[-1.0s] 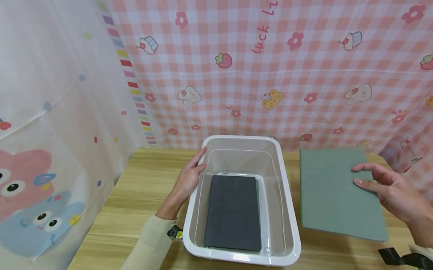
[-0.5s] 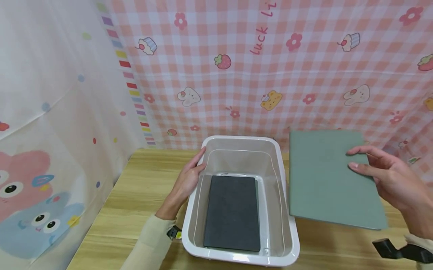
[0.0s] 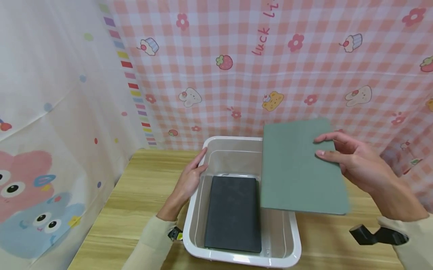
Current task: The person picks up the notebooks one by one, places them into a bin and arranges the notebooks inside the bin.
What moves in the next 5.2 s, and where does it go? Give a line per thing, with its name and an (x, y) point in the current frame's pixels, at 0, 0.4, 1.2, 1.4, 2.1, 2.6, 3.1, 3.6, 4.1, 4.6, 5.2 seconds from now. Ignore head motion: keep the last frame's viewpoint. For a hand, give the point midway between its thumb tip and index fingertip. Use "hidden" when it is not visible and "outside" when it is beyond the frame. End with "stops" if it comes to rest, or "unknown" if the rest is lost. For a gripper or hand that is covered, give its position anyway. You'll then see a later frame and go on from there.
green notebook: (302, 167) (286, 163) (272, 160) (271, 159) (256, 160) (245, 163) (238, 170) (230, 180) (226, 188) (224, 193) (220, 201)
right hand: (311, 147) (293, 144) (278, 139) (276, 138) (260, 138) (250, 141) (243, 148) (234, 158) (228, 166) (227, 171) (223, 179)

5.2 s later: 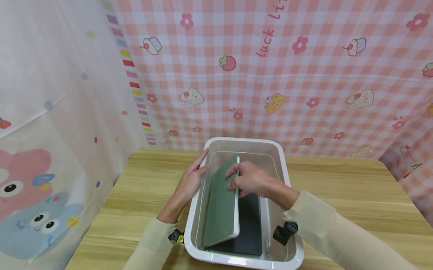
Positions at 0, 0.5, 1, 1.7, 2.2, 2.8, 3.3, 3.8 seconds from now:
green notebook: (222, 202) (222, 203) (223, 204) (224, 205) (226, 205) (229, 207) (232, 209) (234, 214)
right hand: (225, 180) (225, 183) (225, 183) (228, 182) (233, 184) (237, 187) (240, 188) (243, 186)

